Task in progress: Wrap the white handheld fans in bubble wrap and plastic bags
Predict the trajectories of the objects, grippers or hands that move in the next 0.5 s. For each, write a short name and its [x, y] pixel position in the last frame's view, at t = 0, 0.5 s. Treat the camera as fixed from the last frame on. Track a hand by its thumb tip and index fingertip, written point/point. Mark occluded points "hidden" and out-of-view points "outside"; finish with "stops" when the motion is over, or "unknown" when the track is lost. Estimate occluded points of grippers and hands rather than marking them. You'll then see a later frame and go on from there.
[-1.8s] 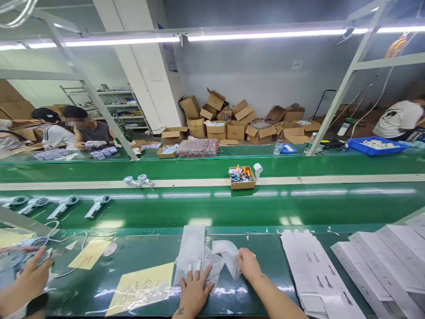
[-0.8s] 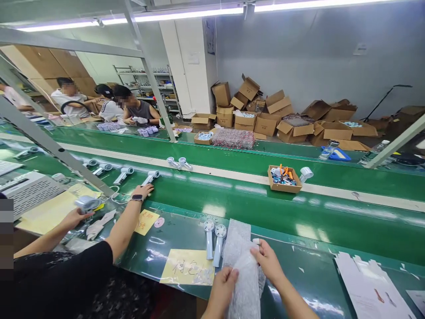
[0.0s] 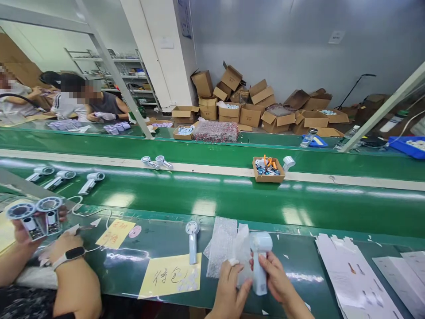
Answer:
white handheld fan: [260, 260] outside
bubble wrap bag: [242, 253] [263, 262]
left hand: [246, 282]/[246, 268] [262, 279]/[262, 285]
right hand: [261, 257]/[255, 251] outside/[282, 297]

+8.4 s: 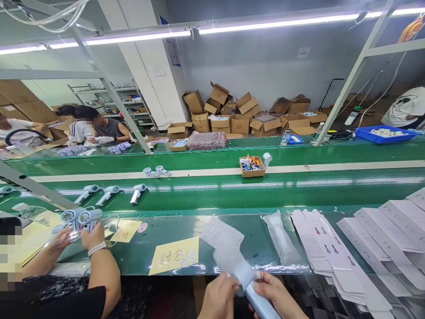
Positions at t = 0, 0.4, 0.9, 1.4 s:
white handheld fan: [256, 292] [257, 292] [269, 273] [264, 240]
bubble wrap bag: [229, 261] [238, 267] [265, 268] [264, 240]
left hand: [233, 289]/[238, 290] [250, 271]/[250, 278] [271, 270]/[266, 279] unknown
right hand: [255, 281]/[252, 275] [262, 284]/[269, 291] [279, 262]/[262, 268] [263, 236]/[265, 221]

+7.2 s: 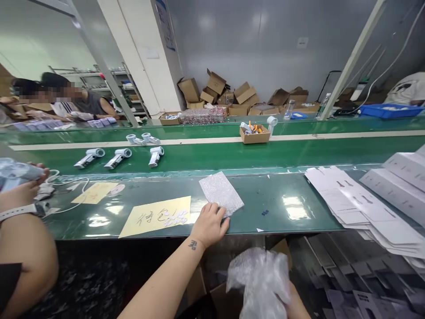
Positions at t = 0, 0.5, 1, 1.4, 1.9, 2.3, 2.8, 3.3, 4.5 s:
white handheld fan: hidden hidden [178, 183] [178, 183] [176, 182] [186, 171] [241, 167] [312, 161] [296, 186]
bunch of bubble wrap bags: hidden hidden [246, 189] [242, 185] [237, 185] [243, 185] stops
bubble wrap bag: hidden hidden hidden hidden hidden hidden [249, 132] [255, 130] [283, 111]
left hand: [227, 218]/[223, 215] [225, 218]/[226, 212] [149, 157]/[160, 161] [214, 205]/[219, 202] [179, 178]/[175, 188] [186, 164]/[190, 177] [245, 135]/[246, 142] [255, 141]/[255, 144] [267, 150]/[272, 153]

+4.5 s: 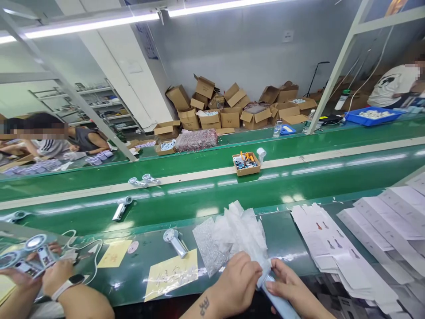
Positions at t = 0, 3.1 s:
white handheld fan: [276, 294] [288, 210]
white handheld fan: [175, 241] [280, 251]
bubble wrap bag: [260, 266] [289, 210]
left hand: [254, 275]/[257, 274] [253, 209]/[255, 212]
right hand: [268, 284]/[264, 268] [290, 228]/[278, 221]

